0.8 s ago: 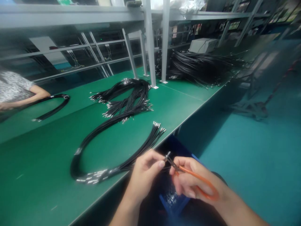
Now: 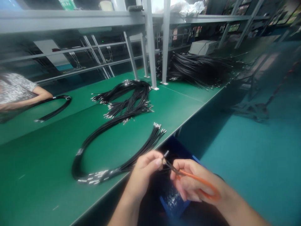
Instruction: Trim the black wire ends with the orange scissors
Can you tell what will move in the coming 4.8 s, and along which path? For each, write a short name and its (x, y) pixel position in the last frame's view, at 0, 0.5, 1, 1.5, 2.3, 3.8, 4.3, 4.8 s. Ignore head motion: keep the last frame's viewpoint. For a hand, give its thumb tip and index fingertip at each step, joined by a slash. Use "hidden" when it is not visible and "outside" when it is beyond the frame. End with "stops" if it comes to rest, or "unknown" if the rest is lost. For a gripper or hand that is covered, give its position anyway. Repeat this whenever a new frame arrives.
orange-handled scissors: (190, 176) (189, 173) (189, 175) (199, 173) (193, 180) (204, 164) (205, 166) (185, 164)
curved bundle of black wires: (93, 178) (92, 178) (92, 178) (92, 178) (89, 180) (89, 185) (92, 180) (93, 178)
left hand: (163, 160)/(164, 164) (163, 161)/(165, 166) (163, 161)/(166, 166) (166, 162)/(168, 163) (164, 160)/(166, 162) (171, 172)/(171, 171) (149, 154)/(149, 157) (155, 152)/(158, 152)
right hand: (180, 187)/(174, 178) (178, 180)/(172, 175) (173, 181)/(172, 174) (180, 175)/(182, 165) (181, 188)/(176, 178) (190, 168)/(192, 156) (188, 156)/(191, 152) (178, 157)/(180, 150)

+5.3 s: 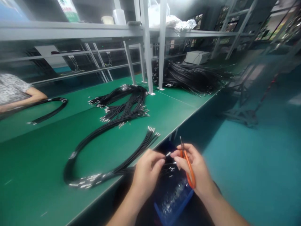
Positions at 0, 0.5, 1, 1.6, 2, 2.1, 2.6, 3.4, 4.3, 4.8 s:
orange-handled scissors: (188, 163) (180, 163) (178, 162) (176, 162) (171, 167) (171, 167) (172, 166) (170, 161) (172, 168) (161, 167)
curved bundle of black wires: (85, 181) (85, 181) (86, 180) (83, 182) (81, 183) stops
left hand: (162, 160)/(166, 160) (162, 164)/(164, 168) (162, 165)/(164, 169) (161, 166)/(160, 171) (160, 164)/(159, 162) (160, 163)/(160, 165) (155, 160)/(157, 163) (157, 166)/(156, 171) (156, 164)/(153, 170) (148, 162)/(155, 153)
right hand: (173, 157)/(179, 149) (168, 156)/(175, 150) (166, 157)/(172, 151) (163, 156)/(170, 151) (159, 161)/(167, 153) (158, 162)/(166, 155) (159, 161)/(165, 155) (157, 153)/(166, 147) (160, 158)/(166, 151) (159, 164)/(156, 158)

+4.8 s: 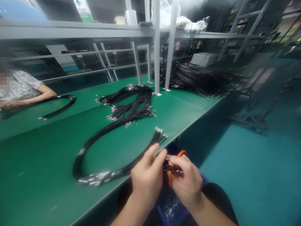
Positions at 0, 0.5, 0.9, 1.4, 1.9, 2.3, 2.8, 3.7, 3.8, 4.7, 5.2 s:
orange-handled scissors: (173, 168) (172, 169) (183, 188) (182, 185) (187, 184) (184, 187) (188, 189) (193, 161) (194, 162) (185, 163) (180, 167)
curved bundle of black wires: (94, 179) (95, 179) (98, 177) (104, 174) (104, 174) (104, 174) (102, 173) (100, 175) (101, 176) (100, 176) (99, 178)
left hand: (159, 162)/(167, 153) (165, 164)/(169, 166) (163, 160)/(165, 161) (166, 164)/(169, 166) (167, 163)/(169, 164) (168, 163)/(169, 166) (171, 163)/(173, 165) (174, 159)/(176, 161) (173, 161)/(176, 164) (168, 160)/(167, 162) (170, 158)/(168, 162)
right hand: (170, 165)/(170, 159) (171, 163)/(170, 158) (173, 178)/(176, 169) (166, 173)/(168, 174) (175, 174)/(174, 176) (169, 173)/(170, 176) (173, 178)/(177, 178) (182, 153)/(189, 147) (182, 154)/(189, 148) (172, 157)/(179, 150) (166, 161)/(176, 154)

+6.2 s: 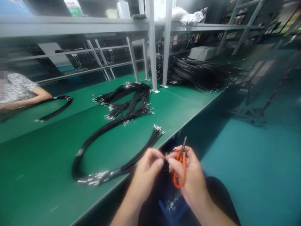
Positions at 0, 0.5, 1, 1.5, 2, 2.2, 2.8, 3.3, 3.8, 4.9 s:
orange-handled scissors: (182, 163) (181, 157) (181, 160) (185, 165) (174, 167) (173, 167) (171, 166) (180, 186) (182, 182) (184, 182)
curved bundle of black wires: (93, 179) (93, 179) (93, 179) (94, 178) (93, 179) (93, 178) (93, 179) (97, 176) (100, 174) (101, 173)
left hand: (166, 161)/(165, 162) (170, 166)/(164, 170) (169, 166)/(163, 169) (169, 166)/(162, 168) (163, 163)/(164, 158) (159, 160)/(166, 152) (164, 160)/(165, 163) (162, 159)/(165, 159) (167, 161)/(169, 163) (168, 160)/(169, 161)
right hand: (168, 158)/(177, 150) (170, 153)/(176, 145) (169, 154)/(176, 146) (173, 157)/(179, 149) (172, 162)/(173, 155) (174, 162)/(172, 156) (172, 160)/(172, 155) (164, 178)/(166, 174) (167, 170)/(169, 170) (171, 171)/(170, 174)

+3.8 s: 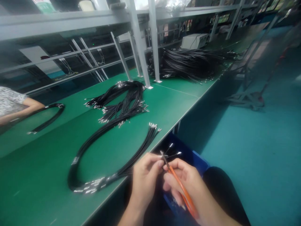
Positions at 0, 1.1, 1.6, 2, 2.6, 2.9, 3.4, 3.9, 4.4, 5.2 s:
orange-handled scissors: (179, 183) (181, 182) (182, 188) (186, 162) (180, 165) (178, 167) (191, 181) (187, 174) (193, 185) (178, 169)
left hand: (162, 161)/(164, 164) (163, 160)/(165, 161) (163, 158)/(166, 158) (167, 161)/(170, 162) (166, 162)/(167, 165) (167, 162)/(169, 166) (163, 160)/(163, 163) (162, 163)/(162, 165) (167, 164)/(168, 167) (154, 143)/(156, 143)
right hand: (163, 172)/(165, 171) (167, 172)/(167, 175) (166, 178)/(171, 179) (175, 153)/(183, 146) (169, 159)/(176, 151) (172, 158)/(176, 150) (173, 181)/(173, 170) (174, 180)/(170, 174) (178, 189)/(176, 177) (168, 159)/(172, 159)

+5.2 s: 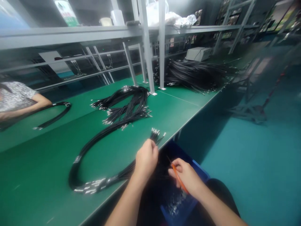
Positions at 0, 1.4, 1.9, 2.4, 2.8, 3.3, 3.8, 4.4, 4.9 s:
orange-handled scissors: (178, 176) (176, 167) (176, 166) (176, 164) (176, 161) (176, 170) (173, 173) (178, 189) (179, 188)
curved bundle of black wires: (91, 186) (92, 185) (89, 187) (88, 187) (88, 188) (88, 188) (88, 188) (95, 184) (97, 182)
left hand: (156, 148)/(157, 148) (166, 165)/(164, 166) (162, 163)/(161, 165) (154, 160)/(158, 158) (161, 165)/(162, 168) (160, 164)/(159, 169) (158, 164)/(158, 167) (163, 168)/(163, 169) (164, 166)/(164, 167)
right hand: (169, 165)/(172, 165) (165, 163)/(171, 155) (165, 163)/(170, 155) (165, 159)/(170, 153) (165, 155)/(170, 150) (165, 160)/(170, 151) (167, 169)/(171, 160) (162, 180)/(163, 179) (162, 178)/(165, 177)

